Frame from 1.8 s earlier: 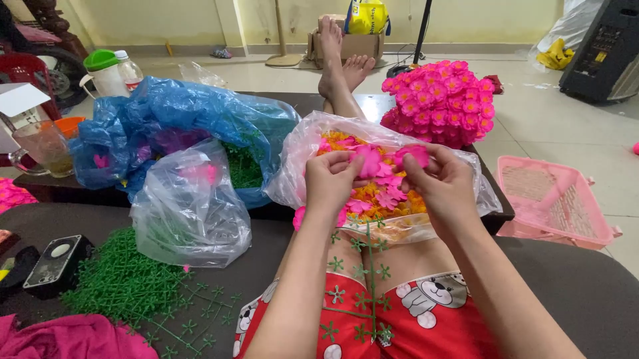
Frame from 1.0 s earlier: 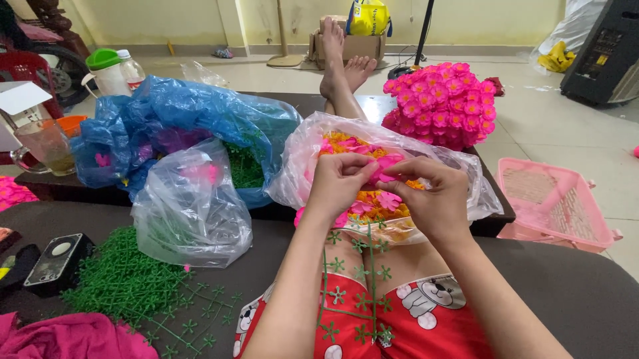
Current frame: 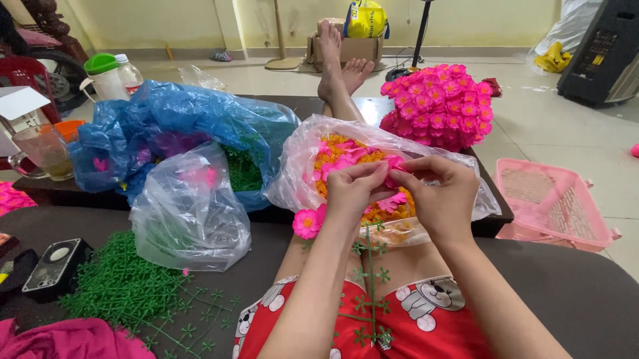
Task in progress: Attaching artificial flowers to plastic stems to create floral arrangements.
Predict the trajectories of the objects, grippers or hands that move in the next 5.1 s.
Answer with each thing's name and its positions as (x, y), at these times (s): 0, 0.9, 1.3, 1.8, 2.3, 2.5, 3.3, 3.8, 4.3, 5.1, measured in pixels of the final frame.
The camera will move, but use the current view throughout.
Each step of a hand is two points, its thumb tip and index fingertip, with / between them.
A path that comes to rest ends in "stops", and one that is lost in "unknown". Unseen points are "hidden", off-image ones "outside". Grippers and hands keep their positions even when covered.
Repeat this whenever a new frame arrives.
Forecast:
green plastic stem frame: (363, 283) (363, 283) (363, 283) (348, 280) (328, 248) (341, 235) (352, 230) (356, 230) (362, 235) (366, 236)
pink artificial flower: (393, 174) (383, 177) (386, 179) (379, 180) (364, 179) (362, 178) (352, 182) (354, 181) (359, 183) (366, 181)
left hand: (388, 162)/(388, 164) (368, 151)/(378, 167) (333, 195)/(332, 190) (317, 250)/(314, 247) (322, 185)/(317, 176) (348, 173)/(342, 169) (357, 170)/(353, 161) (359, 173)/(356, 163) (359, 176)/(360, 164) (359, 177)/(362, 165)
right hand: (391, 172)/(401, 162) (383, 172)/(388, 169) (379, 176)/(384, 173) (371, 178)/(377, 176) (352, 177)/(357, 172) (354, 186)/(360, 173) (356, 186)/(359, 182) (359, 184)/(363, 178) (358, 183)/(363, 175) (362, 184)/(373, 171)

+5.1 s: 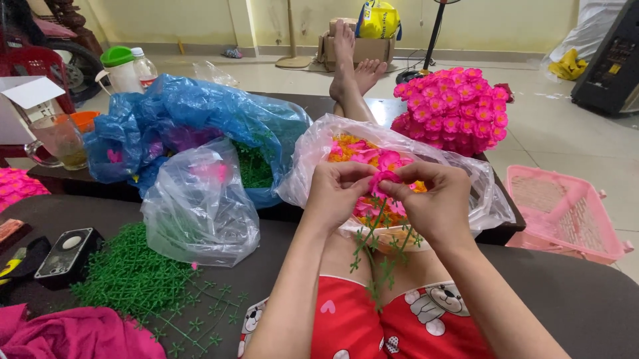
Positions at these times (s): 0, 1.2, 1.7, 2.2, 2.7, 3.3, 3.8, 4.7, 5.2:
green plastic stem frame: (383, 239) (381, 211) (381, 226) (400, 287) (390, 298) stops
pink artificial flower: (384, 183) (365, 166) (356, 193) (345, 251) (342, 257) stops
left hand: (376, 179)/(379, 167) (360, 157)/(357, 160) (354, 160)/(355, 162) (359, 215)/(341, 223) (329, 205)/(319, 219) (346, 182)/(340, 188) (397, 202)/(390, 194) (398, 185)/(395, 177) (395, 187)/(399, 178)
right hand: (379, 186)/(390, 174) (423, 156)/(422, 161) (396, 189)/(398, 173) (391, 207)/(388, 217) (383, 192)/(379, 185) (404, 163)/(409, 165) (450, 170)/(445, 177) (408, 182)/(416, 179) (406, 183)/(412, 182)

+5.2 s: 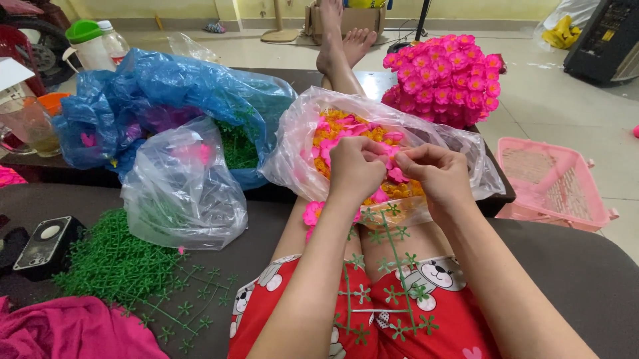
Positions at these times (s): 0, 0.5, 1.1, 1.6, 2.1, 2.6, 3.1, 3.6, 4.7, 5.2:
pink artificial flower: (388, 158) (389, 157) (426, 151) (451, 152) (458, 148) (407, 139) (401, 145) (418, 154) (405, 145) (399, 142)
pink petal layer: hidden hidden hidden hidden hidden (376, 148) (375, 150) (348, 153) (381, 151) (363, 147)
left hand: (381, 161)/(385, 152) (383, 167)/(390, 160) (373, 160)/(375, 145) (424, 180)/(427, 172) (414, 169)/(421, 151) (378, 143)/(349, 141) (382, 149)/(359, 145) (342, 157)/(323, 144) (376, 151)/(364, 145) (360, 140)/(351, 140)
right hand: (393, 156)/(399, 155) (383, 159)/(393, 156) (413, 145)/(420, 144) (453, 142)/(453, 148) (457, 138)/(458, 146) (381, 156)/(409, 127) (384, 154)/(404, 136) (398, 160)/(417, 149) (383, 163)/(406, 137) (393, 143)/(398, 132)

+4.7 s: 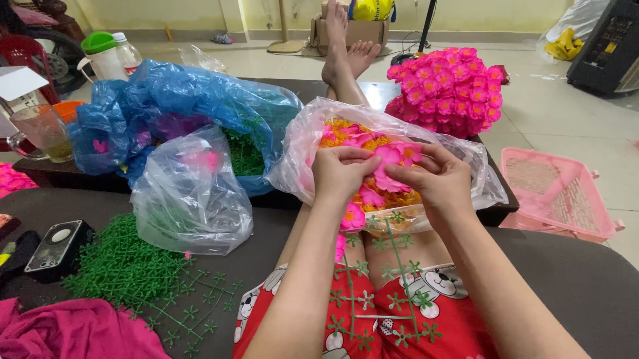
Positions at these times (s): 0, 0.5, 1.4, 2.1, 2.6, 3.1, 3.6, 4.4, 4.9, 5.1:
pink artificial flower: (408, 154) (403, 151) (386, 155) (398, 151) (428, 146) (420, 148) (409, 151) (415, 161) (407, 156) (388, 156)
pink petal layer: (385, 160) (368, 155) hidden hidden hidden hidden hidden hidden hidden hidden
pink petal layer: hidden hidden hidden hidden hidden (380, 162) (380, 163) (369, 159) (367, 155) (374, 152)
left hand: (380, 159)/(369, 153) (366, 149)/(357, 149) (382, 150)/(382, 142) (385, 153)/(386, 132) (381, 196)/(392, 180) (386, 169)/(372, 153) (395, 181)/(381, 159) (369, 157)/(354, 152) (362, 147)/(353, 148) (375, 143)/(372, 143)
right hand: (388, 170)/(410, 146) (398, 151)/(402, 141) (381, 165)/(389, 154) (380, 154)/(399, 139) (419, 145)/(428, 137) (403, 153)/(418, 139) (380, 172)/(403, 141) (395, 170)/(410, 154) (390, 153)/(393, 142) (373, 168)/(385, 153)

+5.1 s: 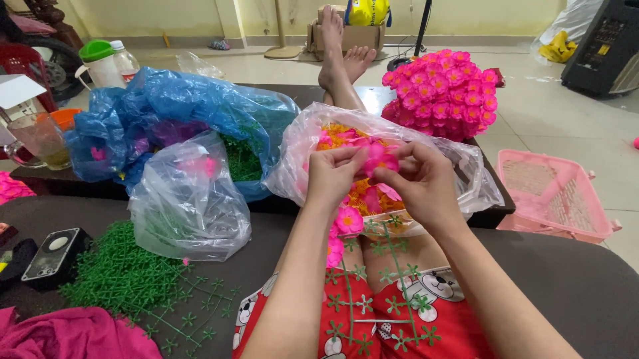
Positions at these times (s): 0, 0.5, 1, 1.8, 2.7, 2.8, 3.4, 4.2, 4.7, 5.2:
green plastic stem frame: (374, 287) (374, 287) (374, 287) (374, 287) (383, 280) (367, 254) (366, 217) (359, 207) (363, 208) (365, 208)
pink artificial flower: (332, 251) (332, 251) (332, 251) (332, 251) (343, 237) (341, 208) (340, 169) (332, 161) (342, 159) (344, 159)
pink artificial flower: (384, 160) (384, 158) (385, 160) (389, 163) (392, 186) (400, 179) (432, 143) (364, 169) (368, 169) (374, 166)
left hand: (372, 147)/(368, 147) (379, 153)/(376, 147) (379, 158)/(378, 152) (376, 143)/(379, 151) (364, 194)/(365, 192) (373, 169)/(370, 165) (370, 176)/(362, 168) (357, 164)/(342, 149) (361, 167)/(357, 139) (374, 168)/(367, 138)
right hand: (370, 172)/(382, 157) (374, 170)/(385, 153) (377, 175)/(387, 162) (382, 161)/(388, 151) (364, 209)/(367, 174) (371, 192)/(376, 164) (421, 141)/(434, 139) (357, 178)/(366, 162) (365, 171)/(374, 162) (372, 165)/(383, 160)

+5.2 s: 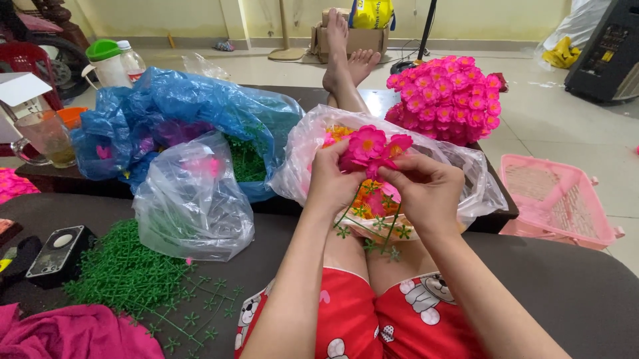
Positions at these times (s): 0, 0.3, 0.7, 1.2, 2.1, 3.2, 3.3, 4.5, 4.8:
green plastic stem frame: (371, 209) (372, 210) (362, 247) (357, 300) (370, 300) stops
pink artificial flower: (351, 161) (350, 164) (346, 175) (381, 238) stops
pink artificial flower: (379, 169) (379, 172) (373, 179) (396, 267) stops
left hand: (380, 170)/(373, 140) (378, 173)/(372, 149) (369, 187)/(367, 170) (376, 247)/(373, 235) (341, 179)/(342, 175) (397, 194)/(389, 185) (390, 191)/(385, 182) (383, 182)/(387, 178) (376, 174)/(371, 163)
right hand: (378, 167)/(390, 162) (380, 163)/(398, 157) (455, 130)/(452, 138) (429, 169)/(428, 163) (409, 173)/(412, 171) (413, 186)/(426, 173) (412, 184)/(424, 175) (428, 169)/(420, 165) (400, 169)/(396, 162)

